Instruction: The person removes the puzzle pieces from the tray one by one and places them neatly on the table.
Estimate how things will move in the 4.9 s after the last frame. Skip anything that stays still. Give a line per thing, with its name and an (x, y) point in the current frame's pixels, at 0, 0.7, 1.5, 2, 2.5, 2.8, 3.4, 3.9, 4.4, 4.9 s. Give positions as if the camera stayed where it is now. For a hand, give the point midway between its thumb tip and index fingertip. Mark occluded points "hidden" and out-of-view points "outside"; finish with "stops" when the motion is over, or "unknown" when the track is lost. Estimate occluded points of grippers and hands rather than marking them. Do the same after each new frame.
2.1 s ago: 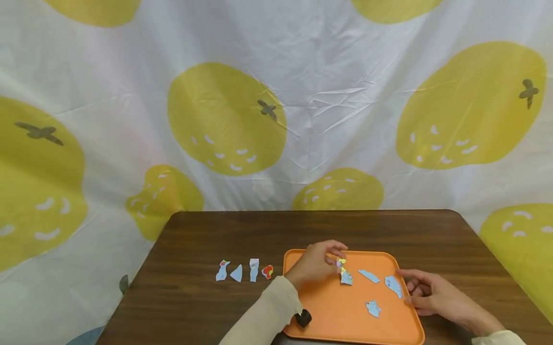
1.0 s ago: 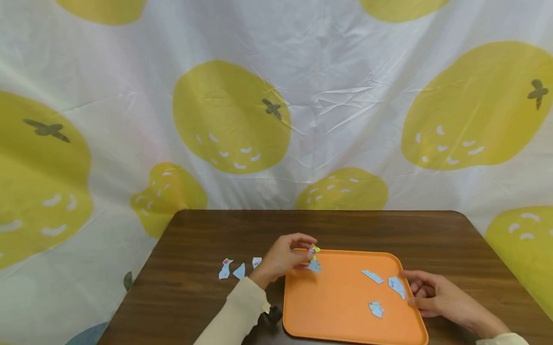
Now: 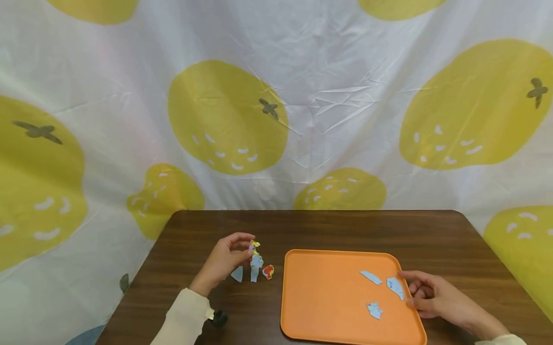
light blue puzzle piece with yellow top: (256, 255) (221, 263) (207, 270) stops
left hand: (259, 241) (224, 249) (212, 255) (213, 256) (212, 253) (215, 250) (237, 249) (265, 256) (297, 264) (326, 274)

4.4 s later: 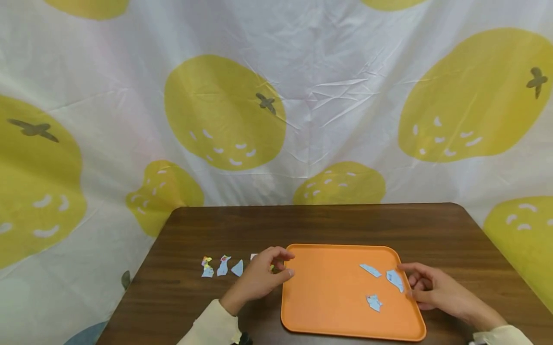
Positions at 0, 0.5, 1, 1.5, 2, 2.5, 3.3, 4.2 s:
star-like light blue puzzle piece: (374, 303) (374, 303) (374, 303) (374, 303) (375, 302) (374, 307) (370, 298) (338, 286)
left hand: (296, 259) (326, 269) (353, 279) (368, 284) (375, 291) (373, 295) (365, 288) (337, 277)

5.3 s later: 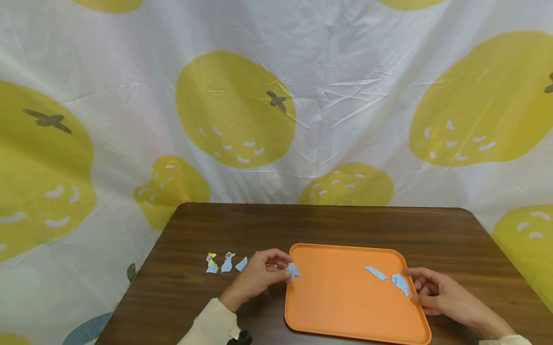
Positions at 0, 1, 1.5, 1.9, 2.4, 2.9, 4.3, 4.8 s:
star-like light blue puzzle piece: (293, 270) (226, 256) (202, 260) (198, 266) stops
left hand: (294, 263) (232, 251) (209, 252) (206, 257) (207, 256) (205, 253) (251, 245) (280, 253)

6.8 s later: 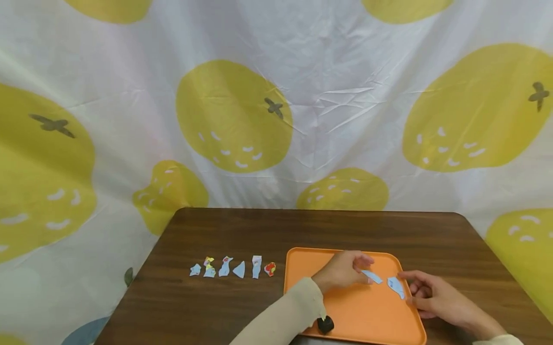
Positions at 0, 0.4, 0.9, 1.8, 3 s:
narrow light blue strip puzzle piece: (372, 277) (373, 277) (369, 277) (359, 268) (329, 261)
left hand: (372, 266) (367, 262) (366, 269) (361, 259) (332, 253)

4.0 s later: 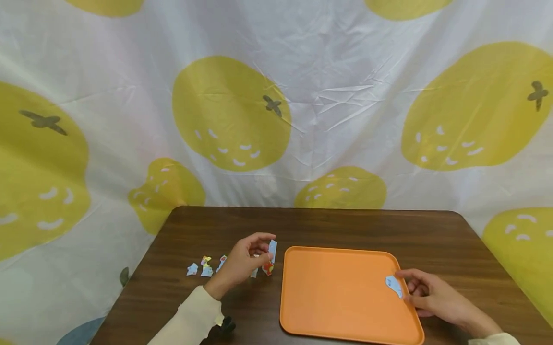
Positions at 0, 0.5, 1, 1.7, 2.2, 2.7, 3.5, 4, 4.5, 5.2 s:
narrow light blue strip puzzle piece: (272, 251) (239, 246) (208, 247) (181, 258) (182, 266) stops
left hand: (278, 242) (246, 237) (217, 238) (191, 250) (193, 257) (192, 256) (202, 242) (221, 239) (248, 241) (288, 242)

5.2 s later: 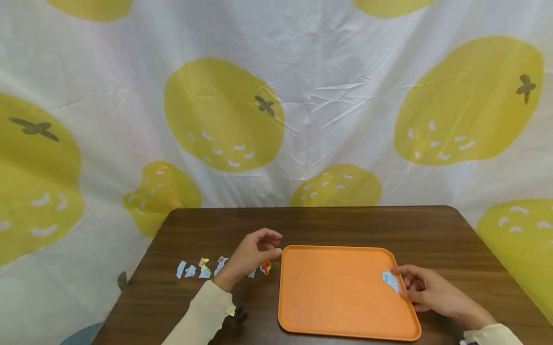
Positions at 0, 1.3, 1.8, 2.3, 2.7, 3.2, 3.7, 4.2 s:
wide light blue puzzle piece with dark markings: (391, 281) (391, 281) (391, 281) (391, 281) (392, 282) (392, 288) (396, 277) (375, 255)
left hand: (285, 241) (365, 255) (386, 263) (389, 272) (389, 271) (388, 278) (385, 269) (374, 250)

